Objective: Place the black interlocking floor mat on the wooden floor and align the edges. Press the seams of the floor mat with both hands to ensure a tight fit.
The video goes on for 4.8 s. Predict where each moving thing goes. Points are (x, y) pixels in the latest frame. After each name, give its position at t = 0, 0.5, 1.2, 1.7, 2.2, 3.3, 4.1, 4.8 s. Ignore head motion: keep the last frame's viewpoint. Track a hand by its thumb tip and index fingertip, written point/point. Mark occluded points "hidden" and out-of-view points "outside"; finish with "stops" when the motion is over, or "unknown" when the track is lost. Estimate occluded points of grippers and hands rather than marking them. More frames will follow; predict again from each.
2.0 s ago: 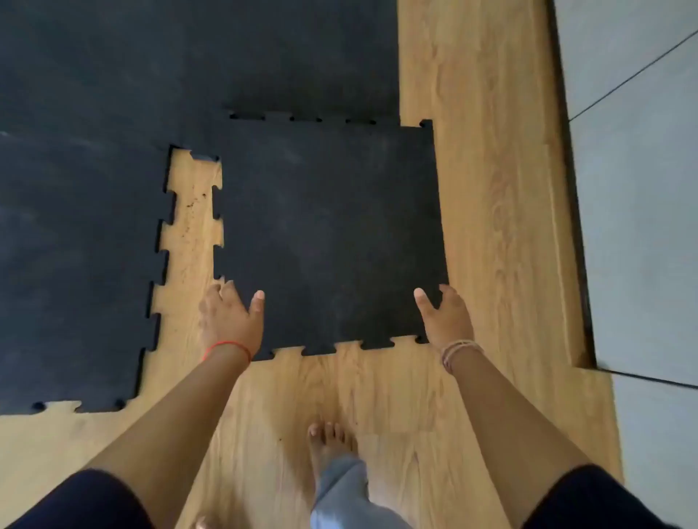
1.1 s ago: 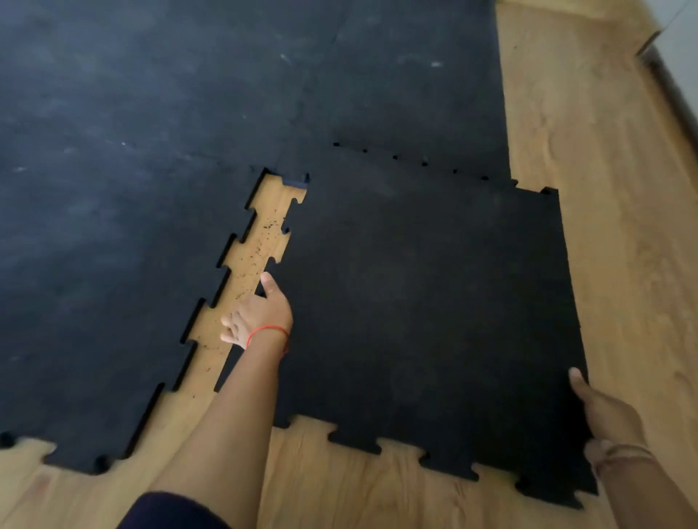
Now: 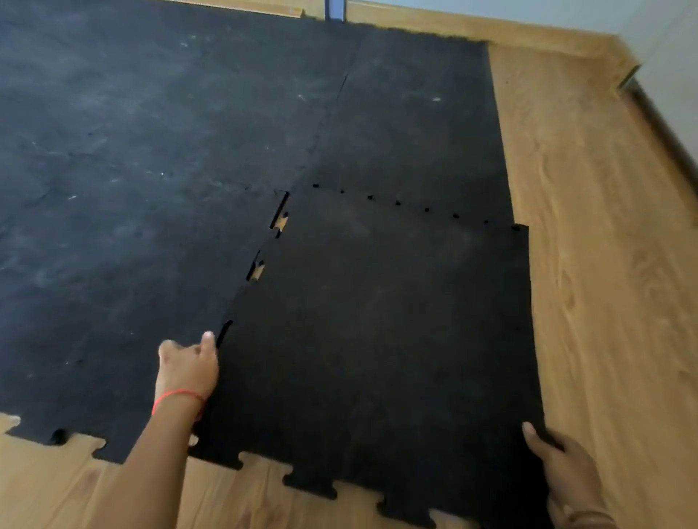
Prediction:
black interlocking floor mat tile: (384, 336) (356, 344) (362, 357) (364, 349) (403, 333) (357, 311) (351, 306) (351, 306)
left hand: (204, 332)/(198, 355) (166, 345)/(165, 387) (228, 300)/(202, 313) (263, 283)/(227, 282) (268, 278)/(247, 276) (228, 381)/(193, 410) (208, 426)/(160, 436) (198, 441)/(183, 429)
right hand: (515, 418)/(528, 428) (497, 422)/(511, 438) (518, 387)/(539, 402) (465, 283)/(501, 287) (518, 254)/(541, 277) (230, 305)/(244, 275) (229, 405)/(226, 357) (244, 453)/(194, 407)

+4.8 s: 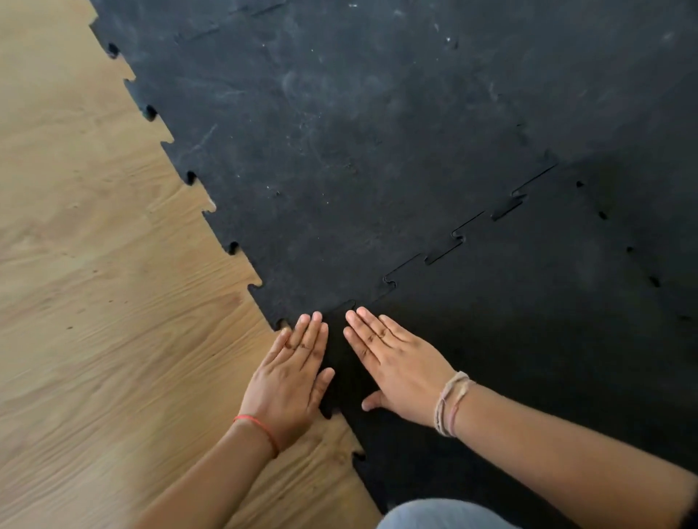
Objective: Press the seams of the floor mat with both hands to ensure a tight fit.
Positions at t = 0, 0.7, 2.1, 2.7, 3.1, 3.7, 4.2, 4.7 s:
left hand: (329, 356)/(316, 323) (355, 348)/(337, 315) (480, 257)/(463, 225) (504, 243)/(489, 214) (507, 247)/(498, 216) (525, 254)/(504, 218) (526, 253)/(506, 216) (521, 256)/(501, 222)
right hand: (353, 395)/(344, 325) (385, 357)/(401, 269) (478, 273)/(525, 214) (520, 227)/(552, 197) (523, 218)/(570, 188) (557, 213)/(593, 198) (564, 202)/(597, 192) (546, 195)/(587, 195)

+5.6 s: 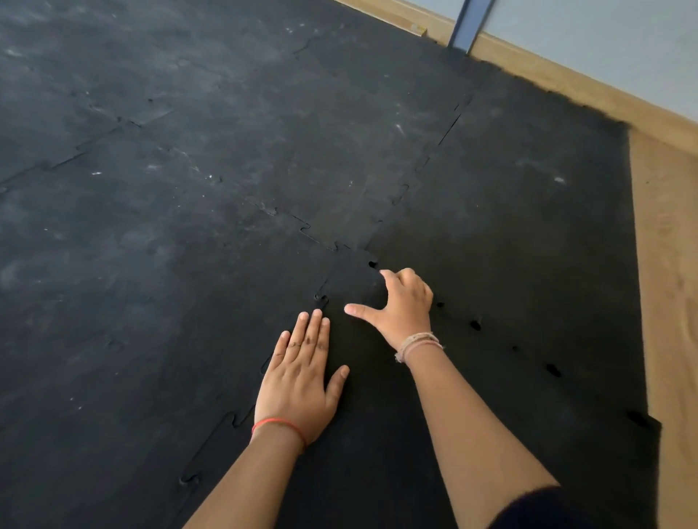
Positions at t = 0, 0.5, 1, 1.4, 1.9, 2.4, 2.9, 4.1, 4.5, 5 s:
left hand: (343, 367)/(321, 326) (332, 370)/(312, 337) (334, 372)/(316, 336) (337, 345)/(316, 321) (378, 297)/(367, 255) (380, 290)/(369, 254) (370, 302)/(363, 264) (413, 332)/(402, 288) (483, 380)/(476, 328) (487, 375)/(489, 331)
right hand: (345, 300)/(385, 268) (341, 302)/(384, 268) (328, 322)/(323, 291) (354, 313)/(378, 271) (376, 308)/(410, 277) (375, 312)/(404, 302) (392, 329)/(435, 293) (439, 389)/(474, 324) (479, 411)/(521, 352) (493, 412)/(530, 353)

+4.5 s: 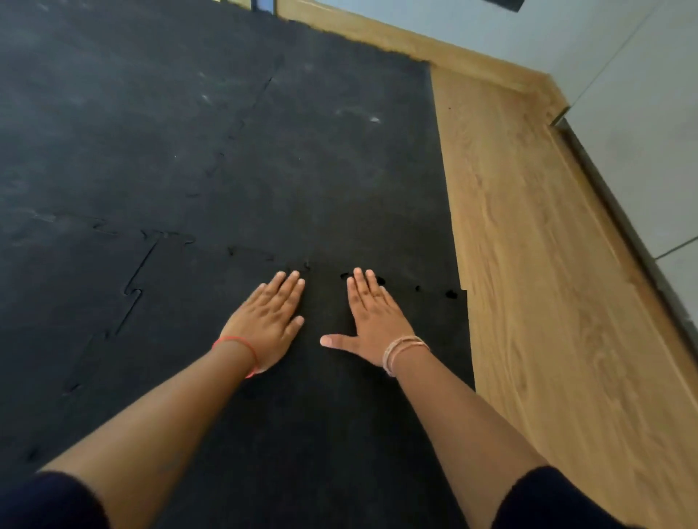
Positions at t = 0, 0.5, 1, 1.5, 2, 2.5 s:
left hand: (303, 309)/(296, 266) (319, 304)/(314, 266) (339, 305)/(330, 266) (385, 323)/(373, 279) (407, 319)/(401, 281) (357, 306)/(342, 269)
right hand: (318, 338)/(349, 275) (334, 334)/(359, 273) (346, 333)/(380, 276) (378, 347)/(421, 290) (408, 349)/(455, 290) (370, 358)/(407, 291)

